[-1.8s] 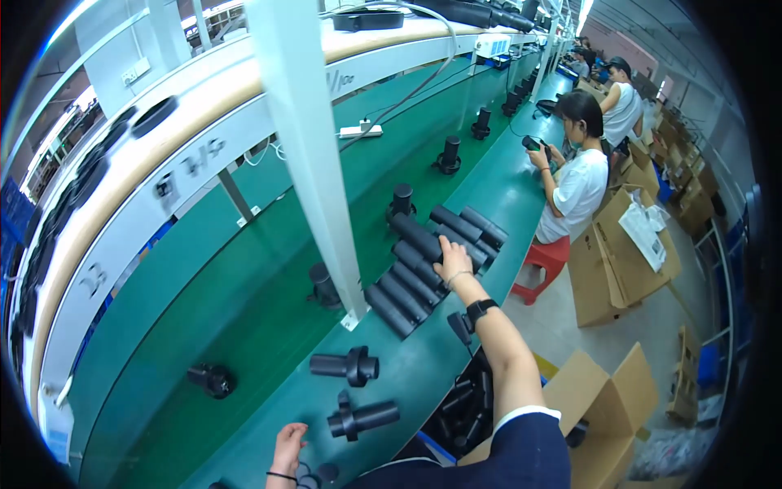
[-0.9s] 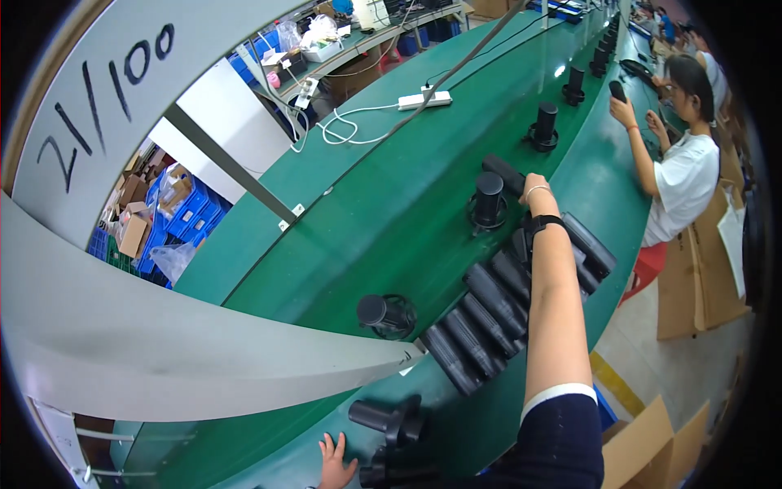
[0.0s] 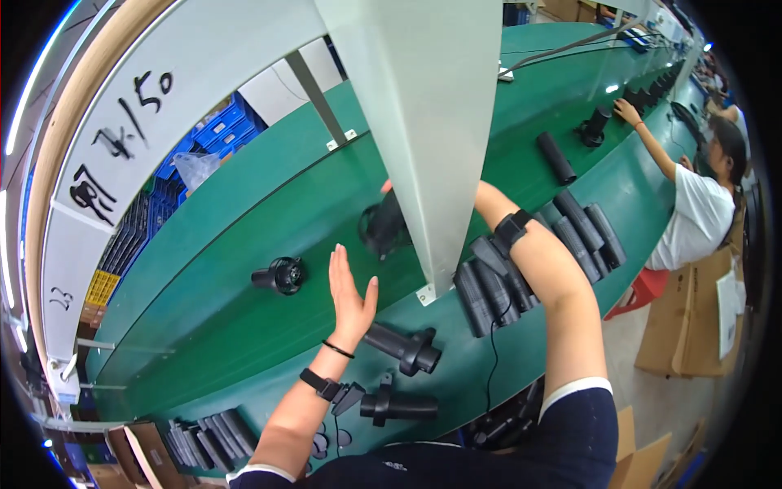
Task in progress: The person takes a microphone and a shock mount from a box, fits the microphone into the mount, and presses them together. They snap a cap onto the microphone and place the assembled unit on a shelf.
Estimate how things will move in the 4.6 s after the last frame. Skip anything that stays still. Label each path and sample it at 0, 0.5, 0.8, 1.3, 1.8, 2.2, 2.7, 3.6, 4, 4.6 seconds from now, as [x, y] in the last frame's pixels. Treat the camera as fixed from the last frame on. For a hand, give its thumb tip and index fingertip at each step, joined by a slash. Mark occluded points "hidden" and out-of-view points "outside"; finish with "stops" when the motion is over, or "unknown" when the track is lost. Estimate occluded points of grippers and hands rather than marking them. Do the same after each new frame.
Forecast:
black perforated tube: [578, 220] [570, 215] [566, 212] [483, 158] [539, 153] stops
black microphone in shock mount: [384, 226] [344, 266] [331, 284] [332, 299] [352, 270] [352, 260] [379, 228] stops
black microphone in shock mount: [423, 245] [423, 245] [423, 245] [423, 245] [473, 234] [421, 225] [430, 200] stops
black microphone in shock mount: [280, 276] [280, 276] [280, 276] [280, 276] [280, 276] [280, 276] [309, 257] [297, 295] [347, 260] [347, 260]
left hand: [375, 280]/[347, 248] [357, 275]/[334, 260] [345, 290]/[323, 275] [350, 293]/[335, 279] [365, 274]/[347, 261] [363, 266]/[346, 251] [336, 258]/[303, 246] [302, 330]/[284, 309] [338, 327]/[336, 318] [344, 329]/[344, 323]
right hand: [414, 211]/[390, 189] [542, 190]/[543, 168] [564, 209]/[567, 189] [487, 168]/[487, 142] [461, 223]/[441, 195] [405, 221]/[388, 201] [492, 304]/[488, 298] [526, 284]/[543, 262] [527, 288]/[543, 261] [534, 295]/[550, 271]

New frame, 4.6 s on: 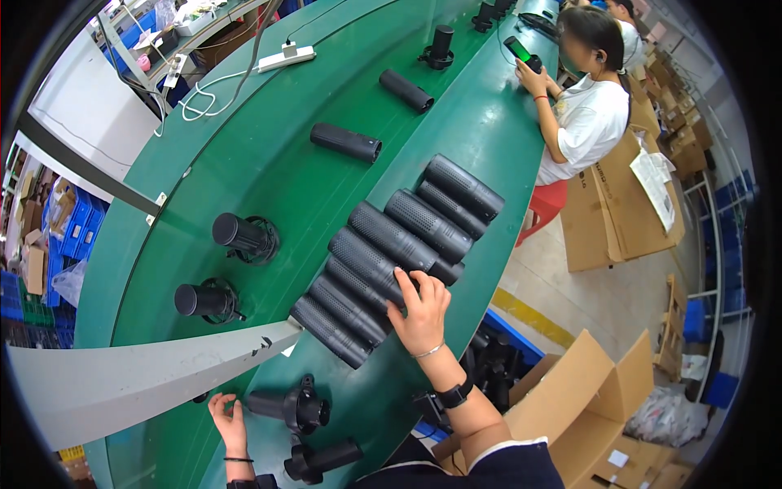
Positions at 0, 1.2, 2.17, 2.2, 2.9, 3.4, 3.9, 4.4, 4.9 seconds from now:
left hand: [238, 404]/[234, 399] [346, 343]/[318, 330] [343, 340]/[316, 327] [343, 339]/[316, 326] [351, 334]/[326, 322] [351, 332]/[330, 318] [351, 332]/[330, 319] [354, 343]/[330, 322] [353, 350]/[327, 328]
right hand: [397, 303]/[401, 272] [464, 247]/[478, 224] [480, 210]/[486, 186] [480, 210]/[486, 186] [471, 196]/[478, 178] [470, 187]/[479, 169] [466, 187]/[475, 166] [501, 205]/[502, 196] [541, 109]/[570, 83]

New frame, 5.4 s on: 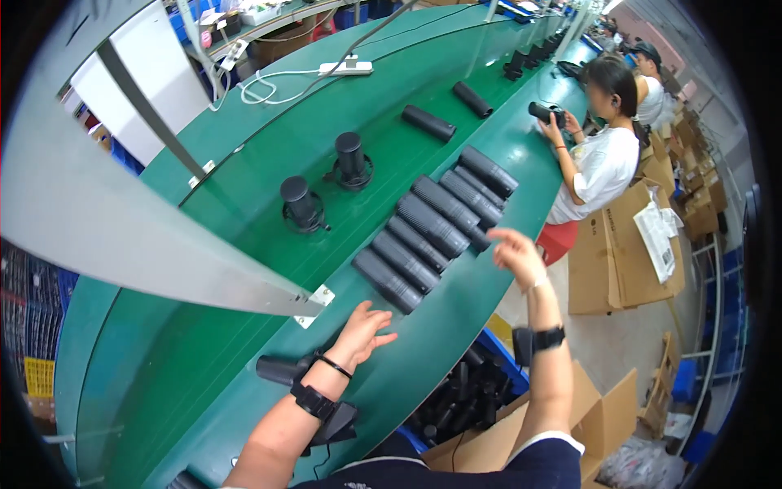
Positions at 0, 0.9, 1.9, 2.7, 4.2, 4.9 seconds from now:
black microphone in shock mount: [235, 273] [235, 273] [175, 340] [165, 382] stops
black microphone in shock mount: [287, 370] [287, 370] [287, 370] [302, 374] [223, 467] [229, 467]
left hand: [391, 315]/[370, 303] [195, 472]/[201, 469] outside [225, 476]/[229, 474] [213, 472]/[219, 457] [234, 481]/[224, 457]
right hand: [501, 251]/[493, 234] [294, 403]/[283, 387] [219, 340]/[217, 336] [328, 381]/[323, 337] [252, 476]/[246, 461] [254, 466]/[245, 449]

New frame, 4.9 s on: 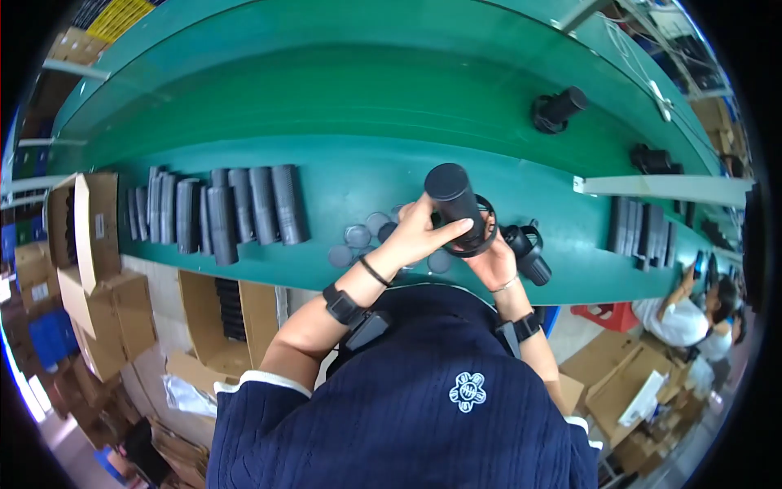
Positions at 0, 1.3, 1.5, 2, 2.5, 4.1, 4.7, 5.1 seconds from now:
black microphone in shock mount: [459, 210] [427, 205] [442, 203] [452, 208] [455, 209] [386, 145] stops
black microphone in shock mount: [527, 252] [527, 252] [527, 252] [527, 252] [527, 252] [463, 223] [472, 228] [471, 230]
left hand: [466, 228]/[456, 197] [446, 193]/[436, 186] [455, 205]/[435, 200] [461, 217]/[451, 193] [464, 221]/[452, 186] [454, 206]/[462, 218] [456, 205]/[456, 222] [471, 210]/[468, 233]
right hand: [493, 232]/[478, 209] [463, 246]/[473, 210] [467, 249]/[476, 210] [488, 244]/[462, 217] [482, 222]/[453, 223] [494, 249]/[513, 223] [482, 255]/[494, 228] [479, 259]/[487, 227]

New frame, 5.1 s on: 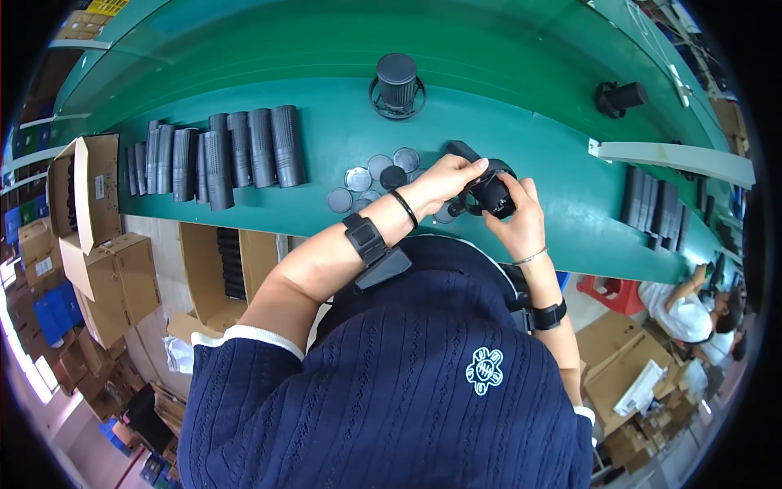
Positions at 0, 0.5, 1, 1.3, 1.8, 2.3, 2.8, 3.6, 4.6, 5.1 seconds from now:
black microphone in shock mount: [485, 183] [489, 182] [487, 185] [484, 184] [486, 182] [480, 175] [477, 175] [482, 170] [510, 180] [497, 170]
left hand: [486, 158]/[483, 184] [485, 187]/[477, 189] [478, 188]/[470, 176] [474, 186]/[468, 172] [477, 190]/[471, 177] [465, 176]/[458, 171] [463, 177]/[460, 174] [470, 150]/[485, 159] [508, 212]/[509, 159] [505, 206]/[505, 167]
right hand: [493, 212]/[503, 177] [494, 211]/[506, 177] [484, 217]/[504, 181] [480, 215]/[504, 180] [481, 215]/[504, 179] [473, 203]/[500, 170] [474, 202]/[498, 166] [491, 220]/[501, 196] [505, 207]/[526, 178] [513, 220]/[542, 188]

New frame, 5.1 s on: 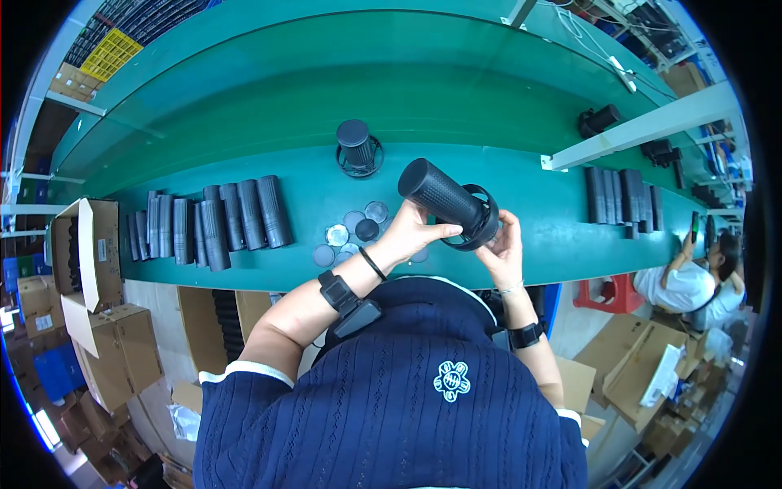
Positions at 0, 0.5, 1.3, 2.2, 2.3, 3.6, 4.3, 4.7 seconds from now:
black microphone in shock mount: [451, 204] [453, 222] [462, 221] [535, 187] [540, 185] hidden hidden hidden
left hand: [460, 233]/[455, 199] [436, 203]/[454, 206] [435, 203]/[448, 219] [518, 207]/[511, 151] [518, 203]/[511, 144] [420, 183]/[428, 181] [410, 183]/[416, 184] [393, 183]/[398, 186]
right hand: [475, 245]/[496, 210] [462, 253]/[482, 220] [467, 235]/[485, 216] [511, 236]/[554, 179] [518, 234]/[560, 176] unknown

